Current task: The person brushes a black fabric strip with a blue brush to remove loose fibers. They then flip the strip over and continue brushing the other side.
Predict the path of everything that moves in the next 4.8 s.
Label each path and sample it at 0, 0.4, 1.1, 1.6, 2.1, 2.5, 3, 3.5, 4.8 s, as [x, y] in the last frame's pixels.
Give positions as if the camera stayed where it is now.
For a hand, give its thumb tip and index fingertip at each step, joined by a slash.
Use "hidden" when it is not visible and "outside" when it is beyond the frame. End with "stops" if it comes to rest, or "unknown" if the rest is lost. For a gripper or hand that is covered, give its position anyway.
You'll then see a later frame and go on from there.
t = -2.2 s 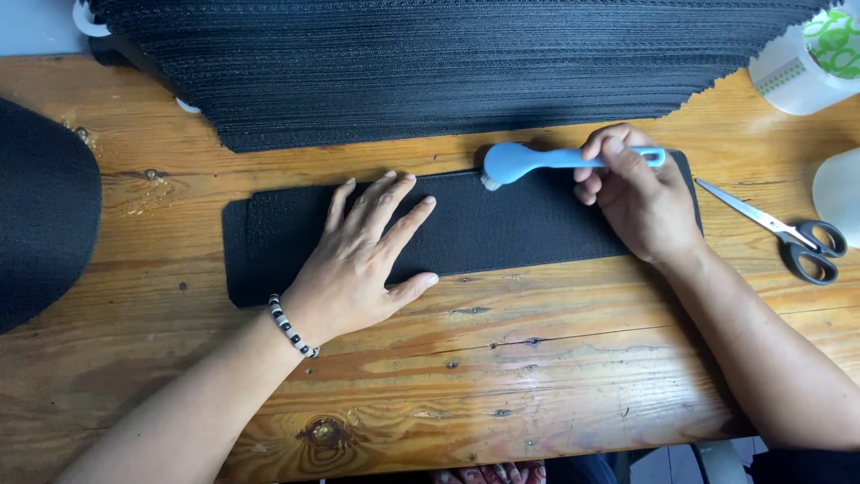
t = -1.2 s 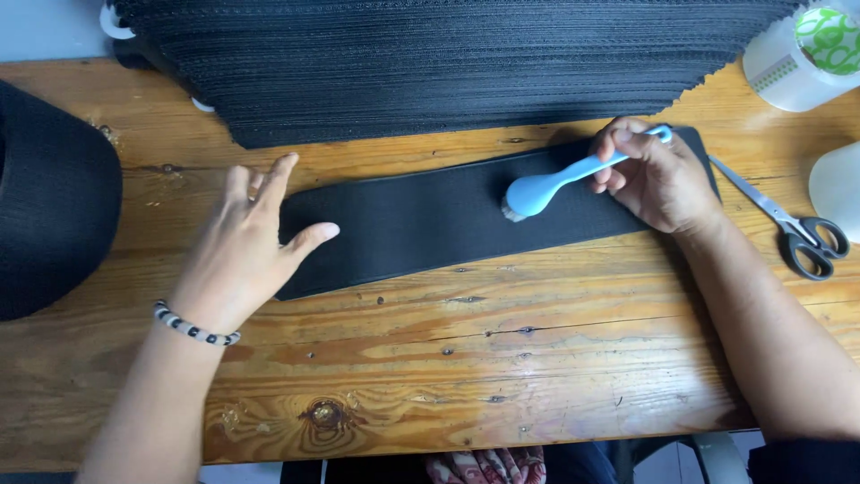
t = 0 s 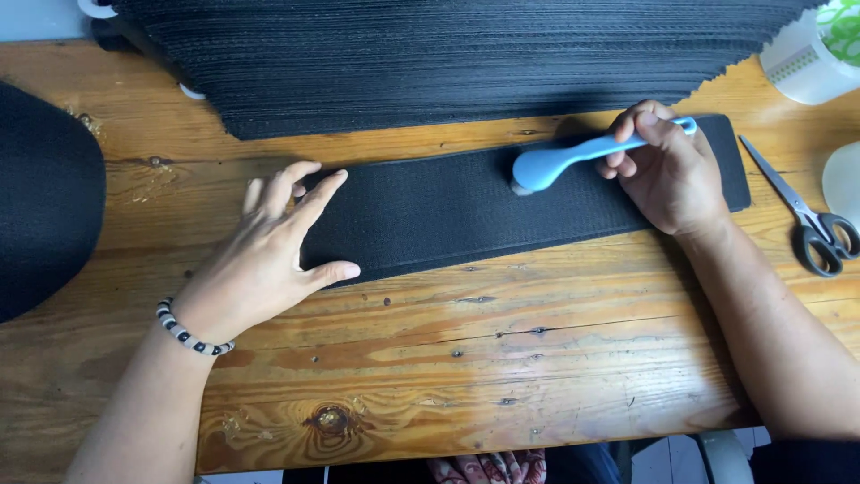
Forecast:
blue brush: [595, 148] [579, 152] [581, 151] [589, 147] [588, 149] [566, 158] [569, 154] [565, 159] [542, 225]
black fabric strip: [517, 200] [523, 213] [529, 197] [532, 195] [532, 196] [531, 196] [533, 195] [535, 197] [553, 191]
left hand: [354, 272]/[343, 177] [352, 274]/[347, 182] [359, 275]/[357, 186] [366, 287]/[369, 196] [366, 281]/[369, 201] [367, 282]/[370, 203] [362, 281]/[372, 200] [362, 281]/[376, 204] [384, 277]/[395, 201]
right hand: [639, 116]/[621, 138] [622, 139]/[605, 149] [629, 125]/[605, 144] [640, 122]/[614, 141] [636, 122]/[611, 143] [611, 148]/[594, 158] [614, 134]/[594, 151] [609, 146]/[588, 157] [571, 197]/[556, 218]

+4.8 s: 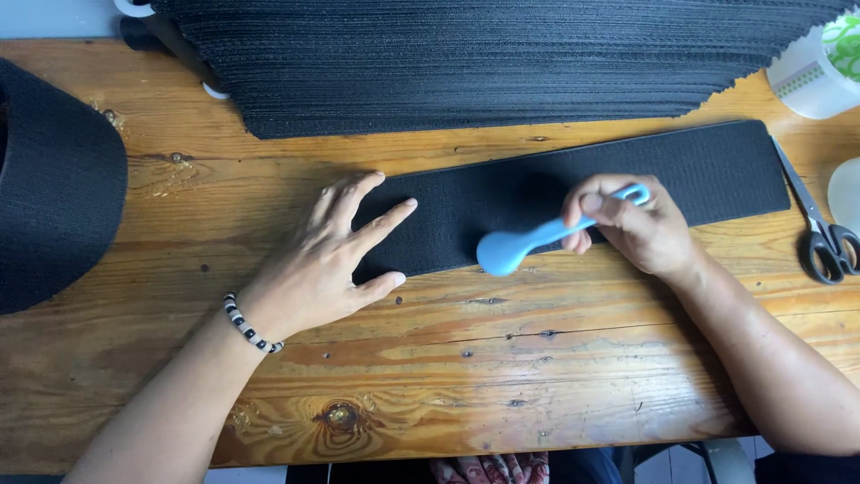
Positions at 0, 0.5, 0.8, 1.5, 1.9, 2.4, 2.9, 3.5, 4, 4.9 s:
blue brush: [555, 230] [540, 226] [531, 167] [481, 238] [474, 240] [454, 181] [436, 246] [438, 187] [433, 227] [549, 209]
left hand: [399, 277]/[413, 202] [398, 277]/[412, 203] [400, 278]/[412, 203] [399, 279]/[388, 166] [400, 280]/[384, 166] [400, 283]/[375, 157] [390, 284]/[372, 157] [385, 288]/[376, 159] [384, 286]/[372, 156] [395, 288]/[397, 191]
right hand: [585, 203]/[569, 223] [572, 201]/[553, 224] [566, 146]/[543, 163] [503, 216]/[493, 236] [500, 218]/[485, 239] [486, 167]/[463, 179] [455, 230]/[445, 248] [461, 186]/[441, 186] [455, 214]/[439, 228] [583, 191]/[558, 210]

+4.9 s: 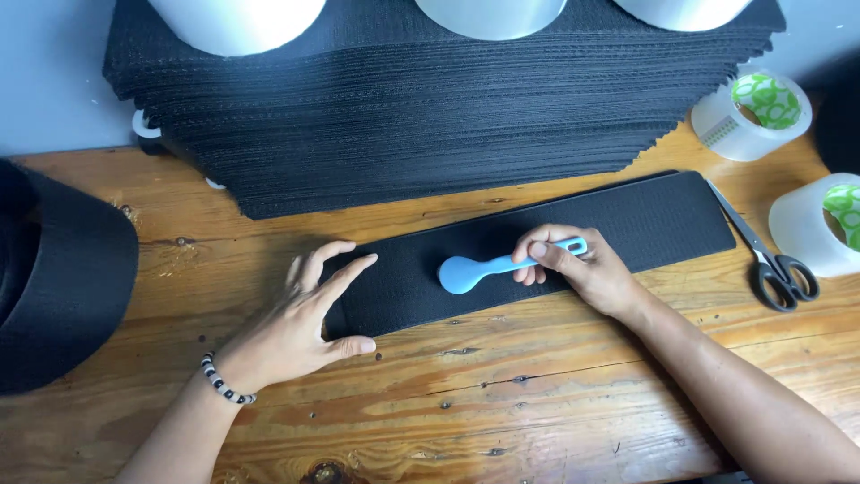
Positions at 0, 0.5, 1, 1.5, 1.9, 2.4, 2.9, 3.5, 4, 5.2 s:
blue brush: [507, 263] [507, 264] [506, 264] [506, 264] [507, 265] [506, 265] [511, 275] [532, 228] [514, 248] [520, 278]
left hand: [375, 346]/[372, 258] [375, 342]/[376, 259] [373, 339]/[376, 262] [378, 347]/[379, 261] [377, 345]/[378, 261] [375, 343]/[380, 264] [372, 340]/[380, 267] [368, 343]/[380, 272] [427, 345]/[416, 252] [429, 318]/[430, 255]
right hand: [532, 246]/[516, 263] [532, 248]/[516, 264] [531, 248]/[516, 265] [531, 249]/[516, 265] [531, 249]/[516, 265] [531, 249]/[514, 264] [533, 251]/[519, 274] [564, 214]/[542, 224] [541, 233]/[519, 245] [539, 256]/[526, 277]

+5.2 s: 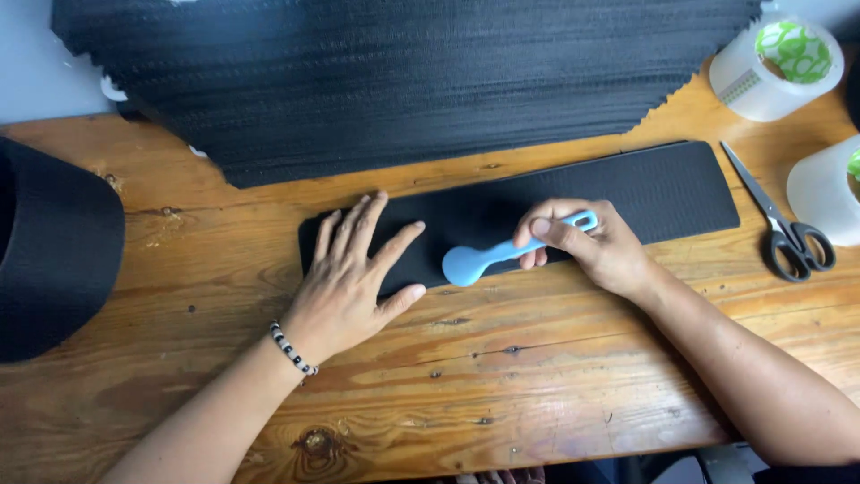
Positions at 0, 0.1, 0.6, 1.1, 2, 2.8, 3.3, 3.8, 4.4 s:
blue brush: [513, 247] [523, 233] [511, 240] [512, 238] [580, 195] [653, 170] [703, 163] [704, 130] [615, 156]
black fabric strip: [521, 221] [519, 221] [482, 239] [479, 233] [474, 228] [458, 231] stops
left hand: [419, 288]/[419, 223] [416, 289]/[416, 226] [406, 301]/[406, 223] [403, 291]/[401, 227] [404, 292]/[399, 225] [381, 294]/[374, 229] stops
right hand: [533, 224]/[520, 246] [544, 210]/[528, 229] [532, 217]/[515, 237] [532, 218]/[514, 236] [602, 167]/[579, 188] [682, 148]/[654, 160] [732, 134]/[706, 147] [744, 104]/[722, 118] [648, 134]/[624, 149]

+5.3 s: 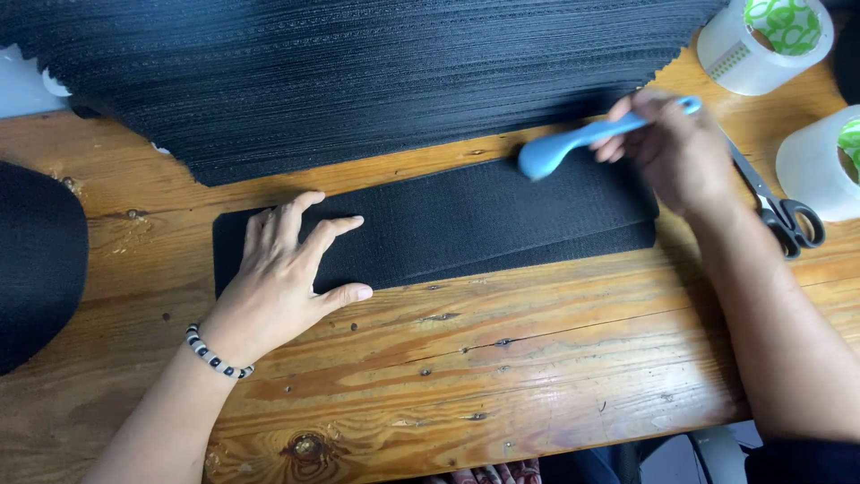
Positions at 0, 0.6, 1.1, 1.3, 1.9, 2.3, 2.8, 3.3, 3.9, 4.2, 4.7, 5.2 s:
blue brush: [603, 130] [570, 209] [582, 187] [624, 164] [640, 129] [631, 123] [645, 111] [737, 122] [683, 155] [743, 147] [757, 168] [676, 209]
black fabric strip: [443, 221] [445, 229] [443, 223] [442, 221] [442, 220] [442, 220] [440, 219] [436, 222] [424, 223] [435, 239] [384, 214] [393, 234]
left hand: [366, 291]/[355, 222] [367, 292]/[356, 223] [364, 291]/[355, 222] [365, 291]/[356, 223] [365, 290]/[355, 222] [365, 290]/[356, 222] [364, 291]/[355, 221] [357, 291]/[348, 219] [340, 294]/[332, 196] [325, 267]/[316, 192] [276, 262]/[284, 256] [390, 299]/[389, 218]
right hand: [639, 102]/[608, 122] [584, 173]/[573, 200] [599, 156]/[585, 178] [648, 134]/[628, 150] [675, 97]/[652, 115] [669, 92]/[643, 109] [687, 81]/[661, 96] [679, 109]/[674, 136] [571, 216]/[592, 145] [606, 184]/[626, 163] [611, 209]/[624, 195] [573, 256]/[574, 240]

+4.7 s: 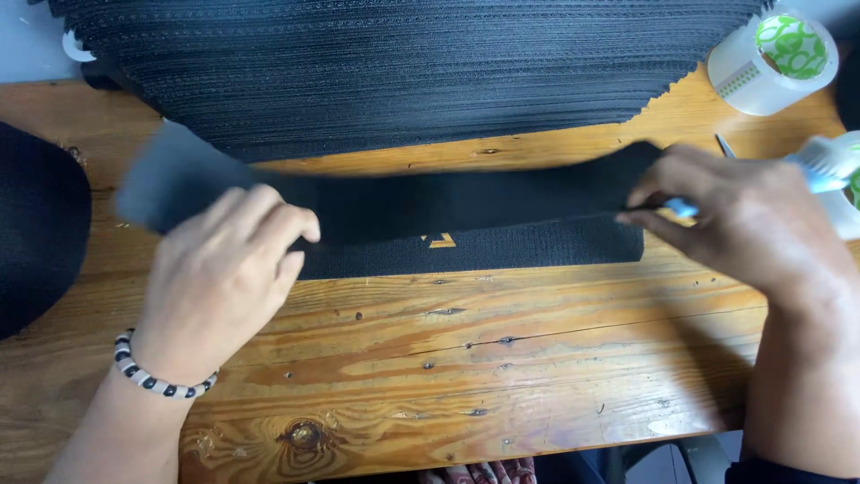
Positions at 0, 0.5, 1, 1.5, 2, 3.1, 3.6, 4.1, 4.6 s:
blue brush: [773, 183] [686, 220] [677, 217] [710, 190] [748, 179] [802, 211] [725, 192] [687, 240] [607, 267]
black fabric strip: [403, 206] [406, 228] [397, 221] [404, 214] [523, 246] [551, 267] [462, 236] [454, 284] [374, 277]
black logo-cutout panel with white printed backing: [433, 246] [433, 246] [433, 246] [433, 246] [433, 246] [447, 248] [416, 227] stops
left hand: [290, 248]/[301, 242] [400, 292]/[405, 211] [387, 274]/[381, 195] [385, 276]/[370, 184] [351, 233]/[355, 179] [409, 316]/[441, 283] [322, 266]/[342, 206] [353, 363]/[373, 264] [387, 320]/[386, 236]
right hand: [625, 215]/[639, 202] [581, 261]/[583, 245] [572, 248]/[578, 235] [586, 208]/[599, 203] [701, 143]/[721, 131] [770, 163]/[777, 175] [650, 192]/[669, 187] [589, 282]/[593, 277] [522, 303]/[526, 298]

